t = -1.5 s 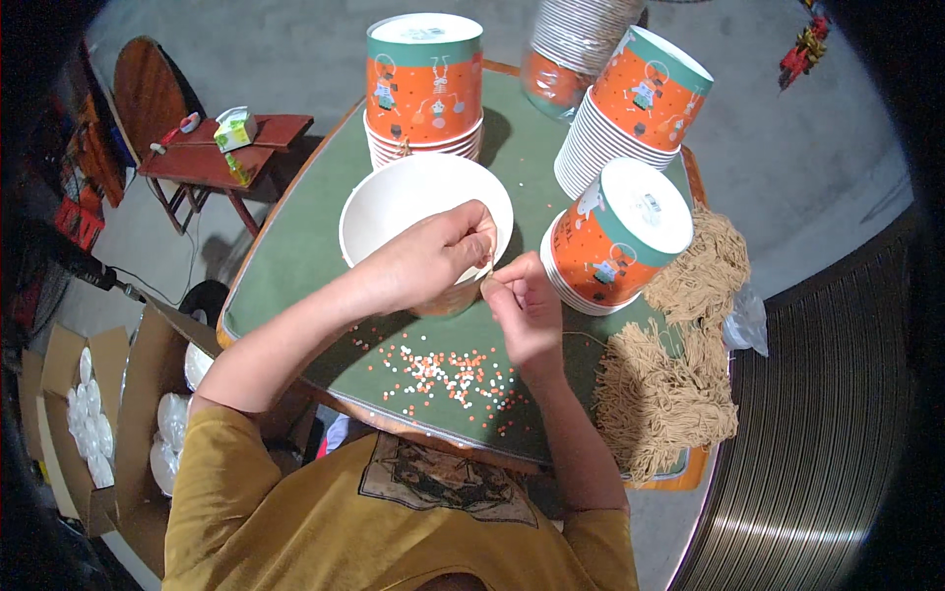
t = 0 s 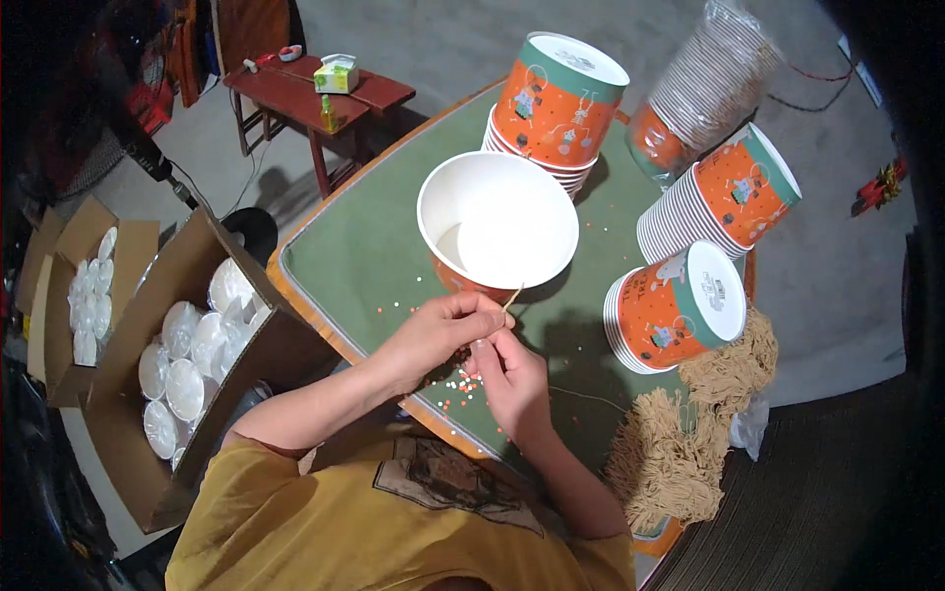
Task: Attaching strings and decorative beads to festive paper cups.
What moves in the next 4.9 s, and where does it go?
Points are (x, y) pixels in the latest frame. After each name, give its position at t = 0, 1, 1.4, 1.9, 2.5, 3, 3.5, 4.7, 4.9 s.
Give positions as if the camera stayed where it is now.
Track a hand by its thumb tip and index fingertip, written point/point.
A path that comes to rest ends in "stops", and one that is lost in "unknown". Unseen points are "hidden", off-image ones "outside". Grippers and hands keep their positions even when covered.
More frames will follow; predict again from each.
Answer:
orange festive paper cup: (496, 229) (525, 221) (502, 246) (469, 234) (478, 230) (474, 212) (471, 244) (481, 260) (481, 260)
piece of tan twine: (511, 303) (520, 297) (582, 256) (529, 234) (542, 233) (537, 230) (505, 206) (540, 204) (540, 205)
left hand: (499, 316)/(505, 326) (519, 361)/(529, 323) (455, 216)/(426, 231) (547, 357)/(544, 336) (539, 323)/(525, 322) (518, 280)/(517, 256) (447, 248)/(466, 235) (444, 227)/(480, 215) (439, 231)/(465, 220)
right hand: (477, 342)/(473, 343) (550, 349)/(545, 334) (670, 268)/(652, 254) (613, 248)/(596, 227) (538, 337)/(537, 304) (591, 299)/(580, 292) (516, 289)/(512, 297) (522, 291)/(527, 289) (523, 290)/(529, 291)

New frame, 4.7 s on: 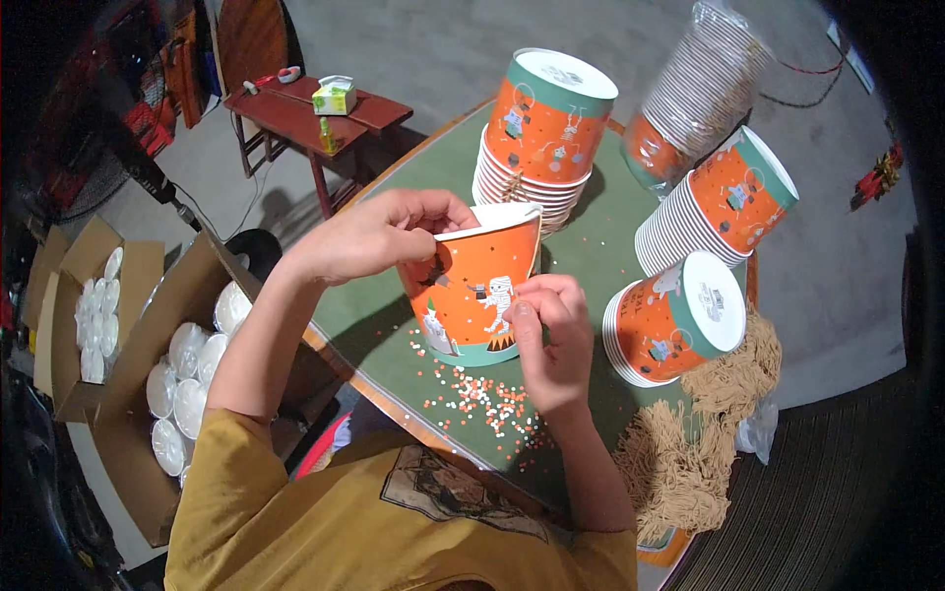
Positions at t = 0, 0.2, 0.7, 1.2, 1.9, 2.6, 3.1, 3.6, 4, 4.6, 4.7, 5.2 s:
orange festive paper cup: (472, 284) (473, 284) (486, 292) (497, 293) (501, 277) (507, 293) (504, 292) (502, 298) (495, 276) (461, 251) (461, 248) (474, 250)
piece of tan twine: (532, 225) (531, 226) (547, 225) (558, 224) (564, 225) (563, 226) (562, 223) (562, 226) (532, 219) (543, 272) (542, 283) (535, 282)
left hand: (436, 252)/(472, 238) (431, 257)/(457, 244) (459, 278)/(474, 271) (490, 277)/(508, 259) (514, 297)/(516, 287) (501, 281)/(515, 254) (502, 288)/(519, 260) (515, 270)/(526, 266) (534, 284)/(531, 297) (525, 268)/(515, 256) (539, 267)/(529, 256) (539, 299)/(540, 286)
right hand: (516, 312)/(521, 310) (517, 311)/(523, 312) (531, 311)/(538, 307) (517, 319)/(522, 311) (535, 300)/(528, 315) (538, 301)/(555, 293) (530, 303)/(546, 292) (524, 308)/(542, 291) (530, 314)/(547, 308) (552, 290)/(559, 284) (546, 289)/(552, 282) (548, 281)/(545, 286)

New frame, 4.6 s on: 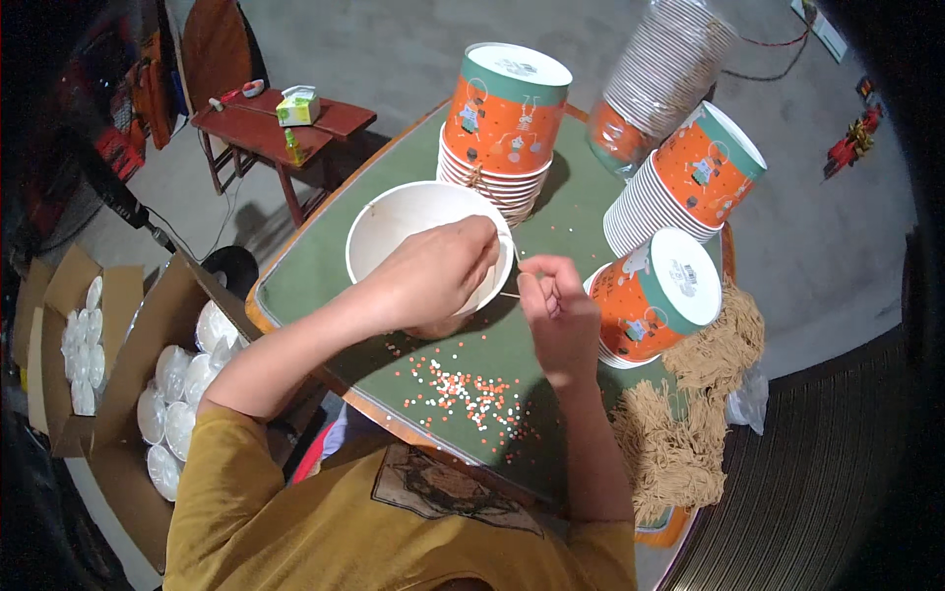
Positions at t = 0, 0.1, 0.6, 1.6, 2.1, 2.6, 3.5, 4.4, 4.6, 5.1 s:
orange festive paper cup: (425, 248) (424, 245) (438, 247) stops
piece of tan twine: (509, 263) (510, 274) (502, 274) (479, 251) (437, 243) (510, 292) (508, 296) (523, 298) (454, 249) (455, 249)
left hand: (491, 261)/(480, 250) (505, 258)/(495, 248) (508, 290)/(508, 277) (527, 297)/(515, 303) (514, 287)/(515, 290) (513, 291)/(510, 285) (498, 296)/(494, 289) (515, 295)/(507, 273) stops
right hand: (520, 280)/(527, 273) (514, 280)/(521, 273) (515, 272)/(513, 277) (531, 299)/(544, 296) (509, 311)/(517, 305) (517, 301)/(525, 295) (510, 313)/(527, 301) (523, 312)/(536, 292) (526, 313)/(530, 294) (524, 313)/(532, 304)

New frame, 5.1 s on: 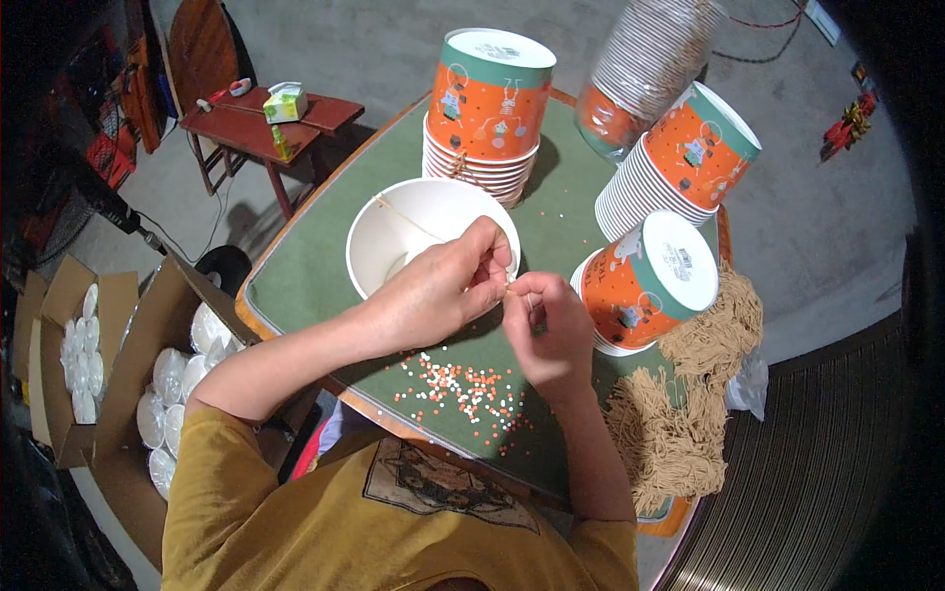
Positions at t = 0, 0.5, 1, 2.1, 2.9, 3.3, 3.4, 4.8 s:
orange festive paper cup: (425, 236) (425, 234) (425, 235) (431, 256) (437, 243) (477, 234) (456, 231) (467, 46)
piece of tan twine: (437, 238) (435, 237) (430, 234) (449, 272) (452, 264) (476, 313) (470, 284) hidden
left hand: (505, 287)/(495, 263) (495, 288)/(495, 271) (485, 283)/(485, 273) (466, 335)/(480, 342) (460, 311)/(470, 318) (449, 297)/(457, 303) (451, 294)/(459, 300) (393, 173)/(358, 79)
right hand: (511, 301)/(518, 291) (513, 299)/(517, 297) (495, 327)/(507, 324) (466, 376)/(467, 358) (471, 367)/(467, 352) (455, 368)/(447, 348) (450, 372)/(444, 350) (605, 89)/(591, 98)

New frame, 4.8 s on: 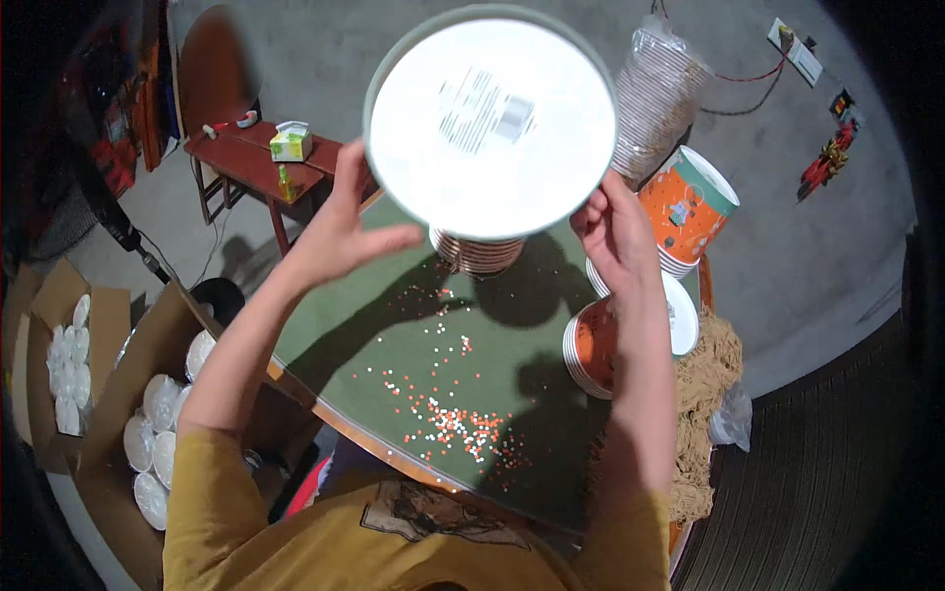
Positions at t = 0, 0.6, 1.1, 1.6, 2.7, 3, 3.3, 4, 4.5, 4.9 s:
orange festive paper cup: (490, 126) (526, 108) (514, 131) (502, 152) stops
orange festive paper cup: (605, 343) (605, 343) (605, 343) (605, 343) (614, 308) (599, 297) (604, 298) (678, 258) (502, 349) (443, 306)
short stack of orange paper cups: (577, 352) (577, 352) (577, 352) (577, 352) (569, 341) (554, 323) (556, 320) (558, 293) (578, 281) (578, 281)
piece of tan twine: hidden (464, 175) (468, 190) (465, 216) hidden hidden hidden hidden hidden hidden
left hand: (414, 235)/(384, 142) (477, 112)/(473, 69) (473, 145)/(464, 98) (461, 176)/(451, 130) (564, 359)/(553, 292) (549, 335)/(534, 280) (551, 334)/(537, 281) (543, 323)/(527, 283) (480, 427)/(498, 406) (433, 365)/(486, 315)
right hand: (601, 164)/(589, 173) (590, 119)/(572, 127) (585, 117)/(563, 135) (563, 141)/(547, 157) (629, 297)/(642, 299) (617, 290)/(629, 296) (633, 287)/(647, 295) (768, 285)/(760, 282) (590, 336)/(572, 343) (637, 425)/(642, 419)

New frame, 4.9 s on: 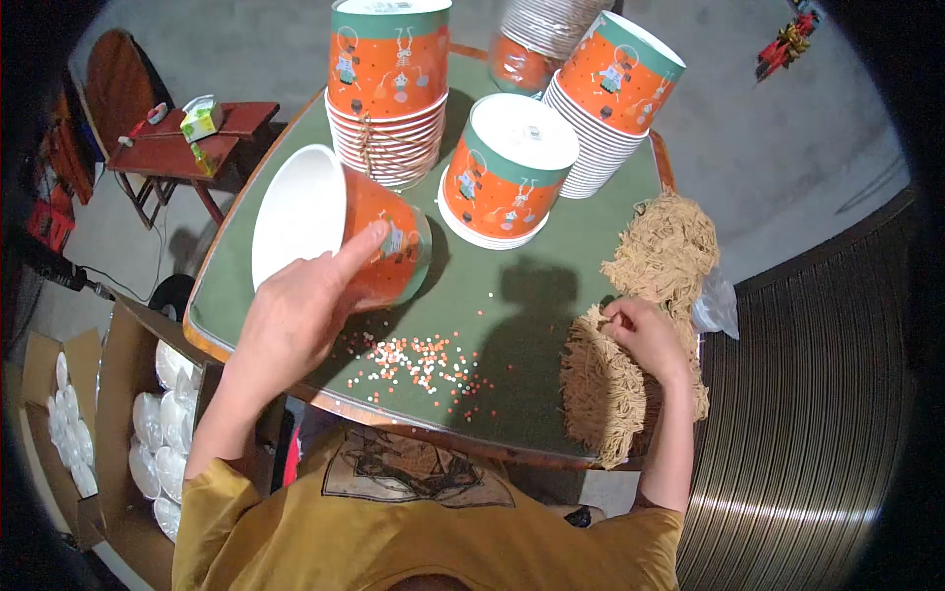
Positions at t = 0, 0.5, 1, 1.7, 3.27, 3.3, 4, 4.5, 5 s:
orange festive paper cup: (347, 229) (295, 226) (293, 226) (288, 234) (294, 224) (294, 224) (302, 227) (307, 228) (299, 225)
piece of tan twine: hidden (598, 337) (593, 341) (506, 324) (487, 327) (487, 327) (477, 324) (381, 263) (377, 260)
left hand: (342, 297)/(377, 226) (314, 253)/(347, 174) (342, 287)/(344, 214) (316, 248)/(328, 216) (330, 273)/(336, 242) (330, 274)/(337, 241) (340, 256)/(348, 247) (339, 241)/(334, 241) (367, 239)/(368, 221)
right hand: (609, 324)/(614, 316) (597, 353)/(594, 339) (588, 354)/(584, 346) (374, 275)/(380, 275) (363, 269)/(375, 260) (362, 269)/(374, 259) (364, 265)/(377, 258) (384, 242)/(394, 239) (365, 223)/(363, 227)

